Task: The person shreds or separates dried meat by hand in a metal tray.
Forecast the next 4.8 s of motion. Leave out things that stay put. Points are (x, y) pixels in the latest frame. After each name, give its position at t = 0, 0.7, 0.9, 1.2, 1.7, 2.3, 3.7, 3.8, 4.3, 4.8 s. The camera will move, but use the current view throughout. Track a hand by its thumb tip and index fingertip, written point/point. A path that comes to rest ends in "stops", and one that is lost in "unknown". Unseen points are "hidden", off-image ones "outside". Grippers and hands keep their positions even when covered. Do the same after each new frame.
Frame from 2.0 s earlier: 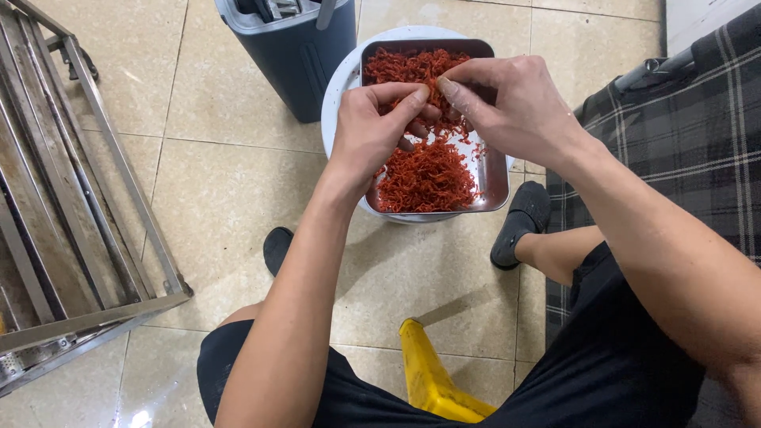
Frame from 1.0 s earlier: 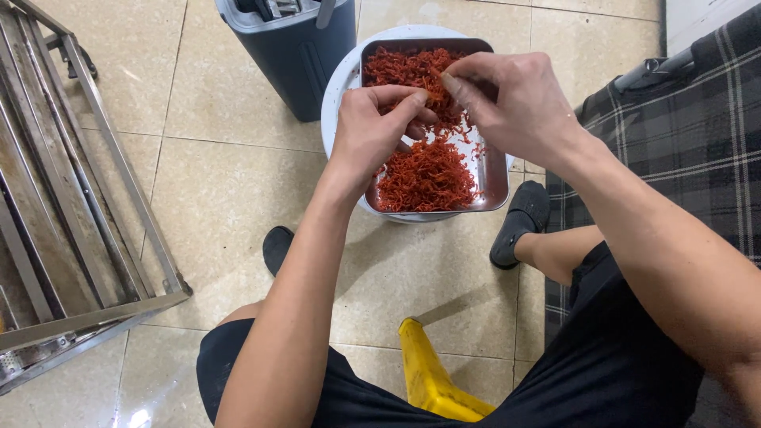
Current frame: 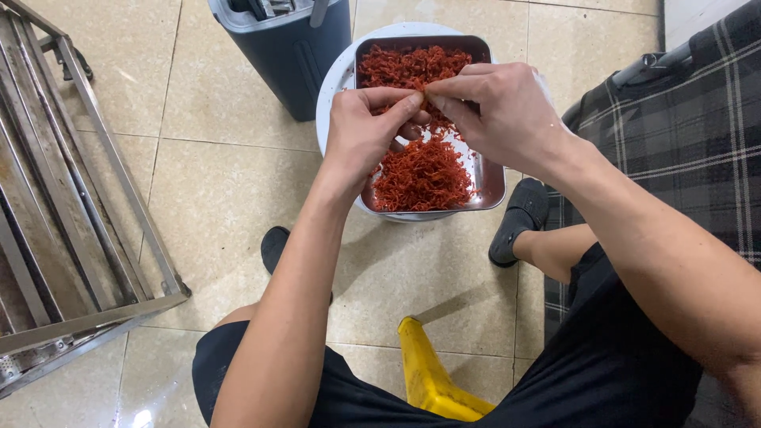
clump of red dried meat: (423, 95) (426, 92) (426, 92) (428, 87) (426, 90) (432, 84) (440, 77) (442, 77) (402, 115) (416, 125)
left hand: (417, 97)/(422, 94) (418, 94)/(422, 92) (419, 95)/(424, 93) (422, 96)/(426, 94) (420, 95)/(427, 94) (417, 92)/(424, 91) (413, 95)/(418, 95) (411, 96)/(416, 94) (395, 112)/(401, 113) (399, 118)/(406, 120)
right hand: (438, 99)/(429, 87) (436, 94)/(433, 83) (436, 94)/(434, 84) (443, 82)/(441, 73) (438, 95)/(433, 86) (451, 74)/(449, 63) (476, 58)/(475, 55) (476, 57)/(475, 54) (519, 24)/(517, 26) (438, 130)/(439, 127)

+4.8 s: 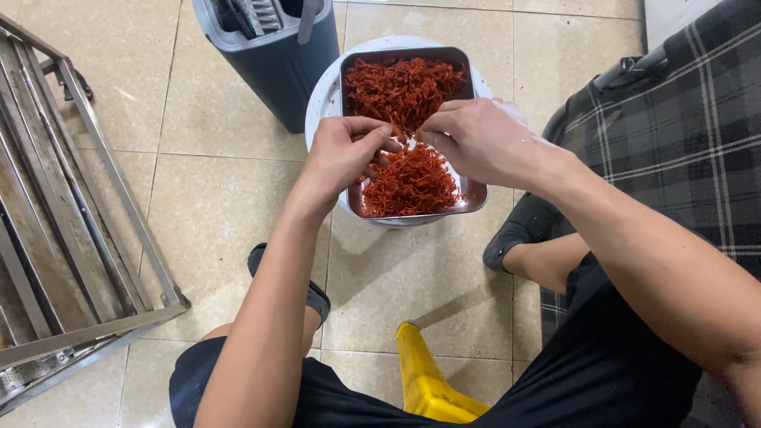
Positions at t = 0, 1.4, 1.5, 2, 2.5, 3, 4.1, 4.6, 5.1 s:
clump of red dried meat: (402, 133) (400, 141) (397, 140) (401, 144) (405, 140) (407, 136) (416, 125) (410, 123) (393, 119)
left hand: (386, 127)/(393, 129) (396, 145)/(386, 157) (391, 144)/(381, 159) (390, 153)/(383, 155) (391, 146)/(396, 139) (396, 140)/(395, 139) (411, 129)/(412, 124) (397, 128)/(401, 126) (388, 122)/(395, 123)
right hand: (423, 138)/(425, 134) (409, 141)/(405, 126) (407, 142)/(405, 127) (410, 145)/(406, 137) (414, 138)/(413, 131) (418, 138)/(420, 130) (428, 121)/(425, 116) (430, 109)/(431, 104) (406, 125)/(401, 113)

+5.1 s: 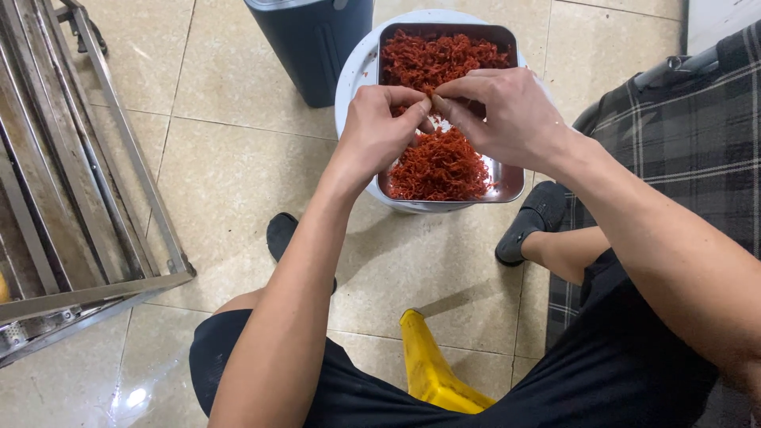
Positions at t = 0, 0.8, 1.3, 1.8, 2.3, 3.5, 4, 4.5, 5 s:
right hand: (445, 105)/(439, 93) (460, 88)/(456, 80) (460, 85)/(459, 79) (450, 104)/(448, 94) (453, 90)/(449, 77) (451, 101)/(444, 88) (449, 103)/(441, 91) (462, 79)/(460, 68) (455, 102)/(446, 89)

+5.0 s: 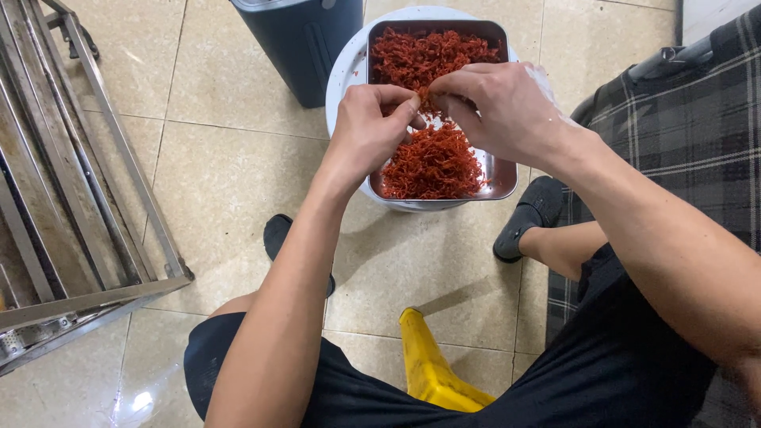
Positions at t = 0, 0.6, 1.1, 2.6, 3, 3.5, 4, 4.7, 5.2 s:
clump of red dried meat: (424, 99) (428, 101) (440, 110) (423, 101) (426, 98) (431, 94) stops
left hand: (414, 98)/(420, 103) (410, 109)/(419, 103) (440, 123)/(412, 135) (414, 76)/(431, 110) (414, 103)/(431, 108) (418, 86)/(431, 103) (417, 100)/(426, 105) (420, 102)/(424, 101) (418, 94)/(424, 101)
right hand: (446, 99)/(436, 86) (453, 96)/(447, 83) (455, 122)/(448, 106) (442, 104)/(436, 88) (443, 92)/(441, 79) (443, 90)/(439, 77) (443, 88)/(439, 72) (444, 92)/(442, 80) (444, 90)/(443, 79)

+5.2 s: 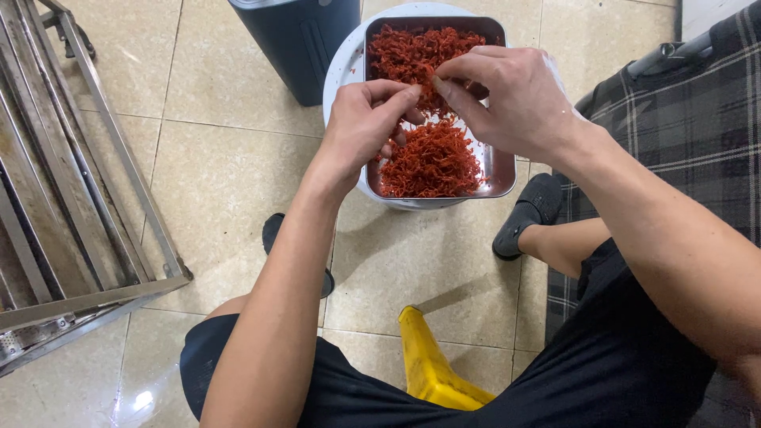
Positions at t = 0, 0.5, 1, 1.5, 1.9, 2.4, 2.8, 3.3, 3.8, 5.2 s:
left hand: (415, 91)/(421, 98) (401, 92)/(413, 93) (416, 100)/(418, 100) (422, 98)/(413, 107) (421, 93)/(410, 117) (420, 92)/(420, 94) (416, 95)/(422, 92) (417, 92)/(423, 98) (354, 53)/(360, 55) (403, 86)/(413, 89)
right hand: (441, 87)/(440, 76) (461, 64)/(461, 56) (457, 65)/(461, 58) (448, 81)/(448, 69) (445, 89)/(446, 76) (435, 113)/(432, 99) (439, 103)/(435, 91) (438, 106)/(434, 93) (446, 94)/(444, 82) (435, 98)/(428, 79)

